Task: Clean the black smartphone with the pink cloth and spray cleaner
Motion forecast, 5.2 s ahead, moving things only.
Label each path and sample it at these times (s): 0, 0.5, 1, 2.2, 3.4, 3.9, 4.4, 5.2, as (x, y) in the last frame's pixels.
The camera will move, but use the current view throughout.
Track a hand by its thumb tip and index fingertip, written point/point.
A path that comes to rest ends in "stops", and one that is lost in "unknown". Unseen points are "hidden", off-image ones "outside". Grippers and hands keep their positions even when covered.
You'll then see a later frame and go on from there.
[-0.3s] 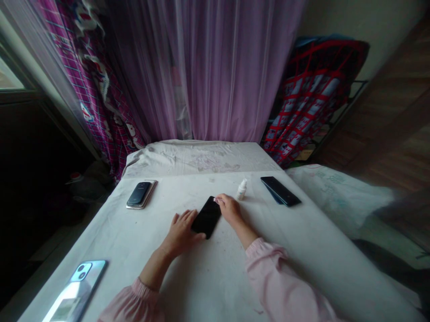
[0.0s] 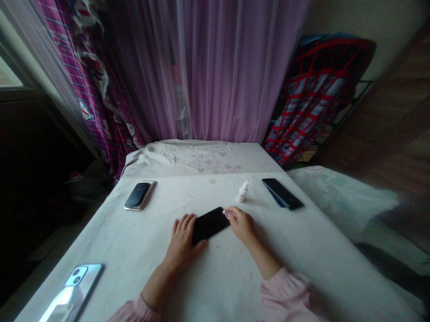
black smartphone: (209, 225) (210, 229) stops
pink cloth: (226, 213) (220, 211) (217, 219) (226, 221) (213, 222) (232, 225) (225, 240) (231, 239)
left hand: (201, 239)/(198, 218) (206, 243)/(201, 218) (204, 244)/(202, 220) (202, 250)/(195, 222) (202, 247)/(199, 220) stops
right hand: (228, 212)/(224, 212) (221, 210)/(216, 212) (219, 218)/(214, 220) (228, 220)/(223, 220) (214, 220)/(209, 224) (235, 225)/(229, 226) (227, 240)/(223, 246) (234, 240)/(229, 244)

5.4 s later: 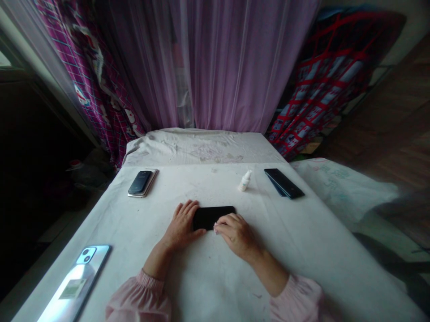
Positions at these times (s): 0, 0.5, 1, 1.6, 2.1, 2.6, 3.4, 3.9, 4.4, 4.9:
pink cloth: (216, 228) (233, 226) (216, 220) (222, 208) (195, 208) (225, 197) (226, 194) (220, 211) (209, 206) (227, 202)
left hand: (204, 230)/(201, 206) (204, 230)/(201, 206) (204, 230)/(201, 206) (197, 229)/(196, 207) (198, 230)/(195, 205) (197, 226)/(196, 203) (209, 224)/(211, 206) (212, 234)/(208, 204) (213, 229)/(204, 203) (215, 222)/(202, 203)
right hand: (218, 227)/(215, 233) (236, 226)/(230, 229) (219, 219)/(213, 221) (223, 205)/(219, 208) (195, 206)/(192, 207) (224, 197)/(222, 196) (222, 193)/(221, 195) (222, 209)/(218, 212) (213, 203)/(208, 206) (230, 200)/(225, 202)

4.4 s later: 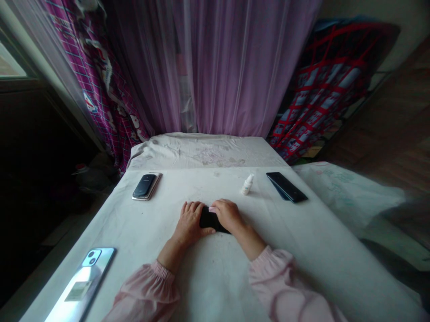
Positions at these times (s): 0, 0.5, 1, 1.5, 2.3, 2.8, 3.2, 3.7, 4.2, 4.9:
black smartphone: (216, 220) (219, 215) (218, 219) (218, 219) (216, 212) (212, 209) stops
pink cloth: (212, 209) (230, 206) (235, 216) (228, 204) (232, 206) (213, 206) (226, 196) (206, 207) (214, 201) (221, 194)
left hand: (216, 233)/(207, 207) (218, 226)/(205, 206) (214, 230)/(207, 210) (214, 230)/(207, 210) (213, 222)/(210, 217) (205, 220)/(209, 213) (205, 220)/(209, 214) (201, 220)/(205, 212) stops
right hand: (216, 207)/(211, 209) (232, 204)/(228, 206) (236, 214)/(232, 216) (227, 201)/(225, 203) (239, 207)/(231, 204) (218, 207)/(209, 206) (229, 195)/(222, 195) (211, 207)/(204, 207) (217, 200)/(209, 201) (225, 193)/(217, 195)

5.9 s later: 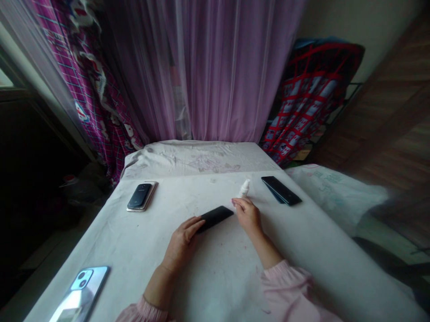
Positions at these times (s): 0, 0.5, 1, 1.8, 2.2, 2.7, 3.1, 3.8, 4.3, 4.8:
pink cloth: (235, 202) (236, 209) (240, 212) (220, 218) (201, 223) (225, 217) (197, 226) (241, 212) (238, 213) (242, 213)
left hand: (194, 231)/(205, 221) (196, 231)/(192, 216) (195, 230)/(197, 220) (198, 228)/(200, 223) (196, 229)/(202, 222) (197, 228)/(201, 223) (195, 228)/(199, 233) (197, 227)/(200, 224) (194, 226)/(198, 224) (192, 223)/(192, 219)
right hand: (237, 203)/(231, 201) (238, 209)/(232, 206) (238, 204)/(235, 202) (226, 217)/(218, 218) (205, 222)/(199, 224) (229, 214)/(222, 216) (201, 224)/(194, 227) (236, 205)/(234, 206) (237, 210)/(233, 208) (244, 211)/(238, 207)

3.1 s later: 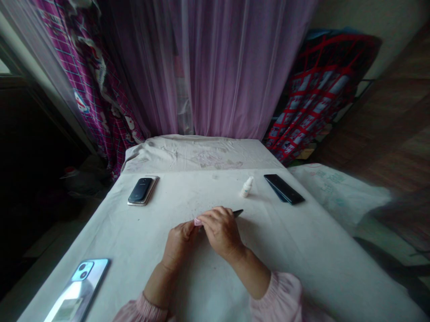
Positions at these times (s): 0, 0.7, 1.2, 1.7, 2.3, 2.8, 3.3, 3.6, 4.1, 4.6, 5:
black smartphone: (219, 218) (219, 217) (216, 216) (210, 216) (212, 220) (220, 225) (219, 226) (216, 227) (217, 229) (224, 232) (224, 231)
pink cloth: (198, 222) (243, 209) (239, 209) (243, 210) (243, 216) (240, 211) (234, 214) (218, 217) (219, 218) (236, 221) (240, 228)
left hand: (196, 224)/(199, 228) (197, 223)/(200, 220) (195, 222)/(198, 220) (192, 218)/(192, 215) (204, 239)/(198, 217) (205, 243)/(201, 217) (204, 238)/(200, 217) (207, 241)/(202, 216) (208, 244)/(202, 217) (220, 246)/(213, 216) (217, 243)/(213, 216)
right hand: (202, 220)/(195, 222) (238, 202)/(235, 202) (238, 207)/(234, 205) (246, 208)/(239, 204) (242, 206)/(239, 204) (243, 208)/(238, 205) (236, 212)/(231, 212) (221, 216)/(215, 217) (222, 217)/(216, 219) (240, 219)/(232, 218) (246, 228)/(235, 226)

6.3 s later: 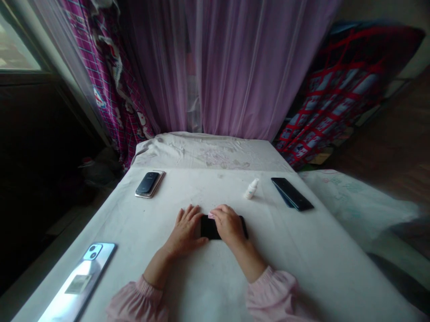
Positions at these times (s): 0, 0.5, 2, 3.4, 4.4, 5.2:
black smartphone: (220, 228) (225, 226) (217, 227) (219, 219) (222, 221) (222, 221)
pink cloth: (212, 215) (204, 232) (216, 216) (224, 203) (228, 200) (220, 199)
left hand: (205, 241)/(204, 215) (207, 242)/(204, 216) (205, 240)/(203, 215) (217, 243)/(222, 227) (225, 244)/(226, 229) (225, 243)/(226, 228)
right hand: (216, 214)/(209, 214) (206, 230)/(202, 236) (220, 215)/(214, 218) (225, 200)/(222, 203) (230, 199)/(225, 198) (219, 197)/(215, 199)

